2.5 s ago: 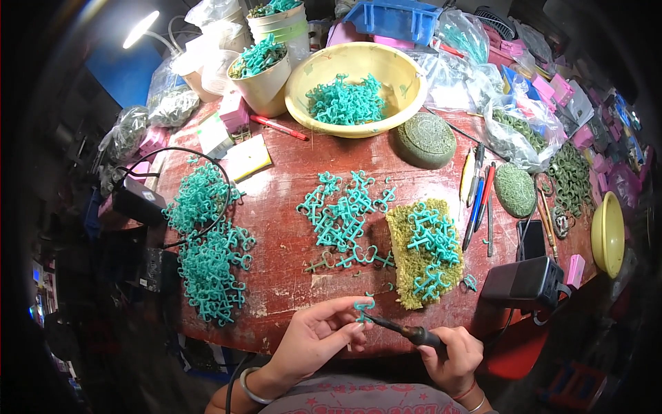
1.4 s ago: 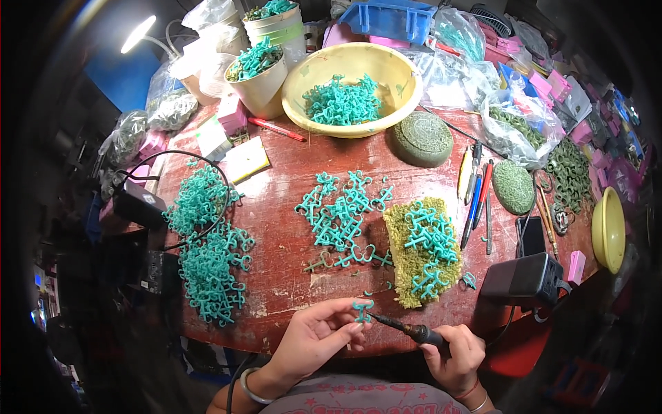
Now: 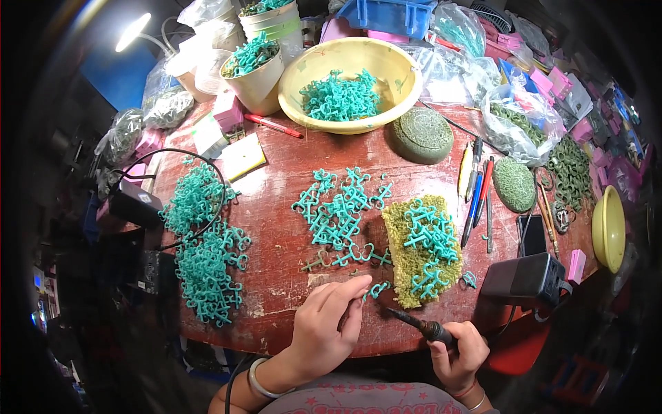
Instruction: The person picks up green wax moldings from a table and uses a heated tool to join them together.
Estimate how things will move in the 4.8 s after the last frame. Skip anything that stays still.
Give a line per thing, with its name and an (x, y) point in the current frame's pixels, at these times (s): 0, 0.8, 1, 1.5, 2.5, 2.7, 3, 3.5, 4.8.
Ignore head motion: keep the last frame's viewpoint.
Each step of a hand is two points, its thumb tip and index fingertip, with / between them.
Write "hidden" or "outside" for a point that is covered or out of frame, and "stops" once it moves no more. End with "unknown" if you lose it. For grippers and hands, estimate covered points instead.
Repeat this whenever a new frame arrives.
black soldering iron: (430, 330) (430, 330) hidden hidden (422, 342) (426, 341) (422, 341) (420, 344) hidden
green wax molding: (375, 290) (383, 300) (384, 306) (366, 319) (362, 303) (366, 303) (368, 310) (368, 314) (369, 316)
left hand: (354, 300)/(365, 278) (360, 308)/(375, 290) (361, 312)/(377, 297) (348, 326)/(357, 313) (341, 321)/(350, 314) (342, 321)/(351, 314) (343, 326)/(355, 320) stops

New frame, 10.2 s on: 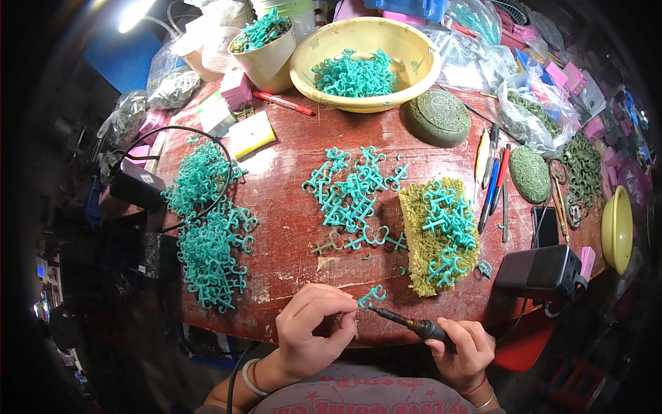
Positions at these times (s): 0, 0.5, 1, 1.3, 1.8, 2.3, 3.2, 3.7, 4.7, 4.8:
black soldering iron: (425, 329) (425, 329) (428, 329) (456, 325) (462, 317) (445, 323) (422, 318) (425, 320) (436, 329) (431, 329)
green wax molding: (372, 296) (372, 296) (373, 297) (366, 297) (355, 285) (358, 288) stops
left hand: (346, 311)/(351, 305) (345, 310)/(351, 306) (347, 312)/(351, 306) (343, 312)/(342, 303) (340, 303)/(337, 281) (344, 304)/(347, 282) (345, 305)/(353, 286) (346, 307)/(353, 288) (346, 308)/(345, 281) (347, 307)/(344, 281)
right hand: (423, 340)/(442, 319) (424, 340)/(443, 320) (425, 340)/(445, 320) (449, 334)/(470, 317) (460, 328)/(481, 313) (443, 330)/(460, 321) (420, 327)/(437, 317) (421, 329)/(438, 317) (435, 336)/(449, 327) (429, 335)/(443, 327)

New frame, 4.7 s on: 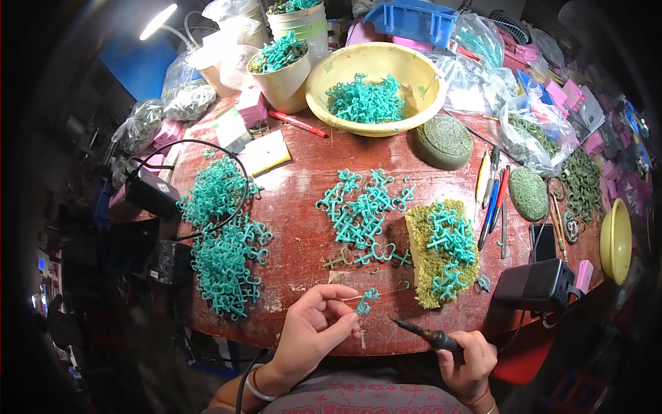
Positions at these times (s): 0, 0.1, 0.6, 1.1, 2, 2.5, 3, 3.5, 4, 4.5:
black soldering iron: (438, 339) (432, 339) (421, 336) (421, 336) (464, 333) (471, 333) (457, 334) (442, 331) (441, 333) (442, 336)
green wax molding: (367, 301) (367, 300) (368, 300) (369, 299) (353, 296) (352, 295) (350, 292) (354, 296) (347, 292) (316, 282)
left hand: (354, 318)/(353, 294) (354, 317)/(352, 293) (355, 318)/(353, 295) (354, 318)/(353, 293) (345, 313)/(346, 288) (345, 311)/(346, 286) stops
right hand: (437, 346)/(450, 337) (431, 345)/(444, 337) (423, 344)/(439, 336) (422, 345)/(439, 337) (465, 343)/(478, 336) (469, 342)/(482, 337) (456, 342)/(469, 336) (440, 340)/(454, 333) stops

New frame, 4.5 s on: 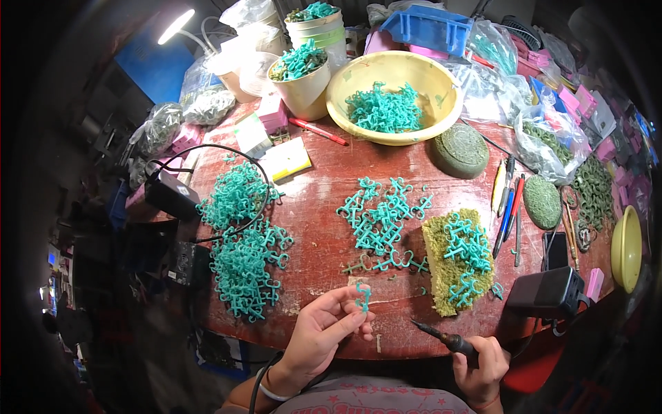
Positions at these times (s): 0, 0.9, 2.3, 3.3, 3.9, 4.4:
black soldering iron: (455, 343) (468, 336) (469, 338) (476, 334) stops
green wax molding: (336, 287) (287, 267) stops
green wax molding: (393, 260) (393, 260) hidden (357, 303) stops
right hand: (455, 350)/(469, 344) (470, 346)/(482, 338) (465, 345)/(478, 338) (470, 342)/(483, 335) stops

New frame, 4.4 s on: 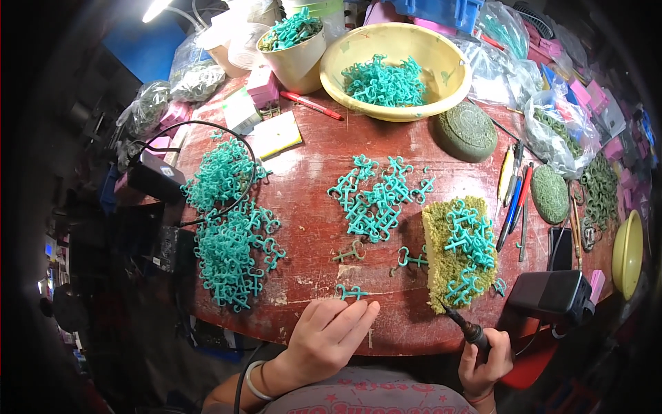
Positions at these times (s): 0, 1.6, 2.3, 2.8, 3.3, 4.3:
green wax molding: (352, 292) (346, 289) (346, 283) (346, 281) (347, 287) (330, 293)
left hand: (354, 323)/(374, 306) (362, 316)/(367, 307) (355, 301)/(362, 293) (352, 306)/(359, 293) (339, 297)/(342, 275) (346, 298)/(340, 288)

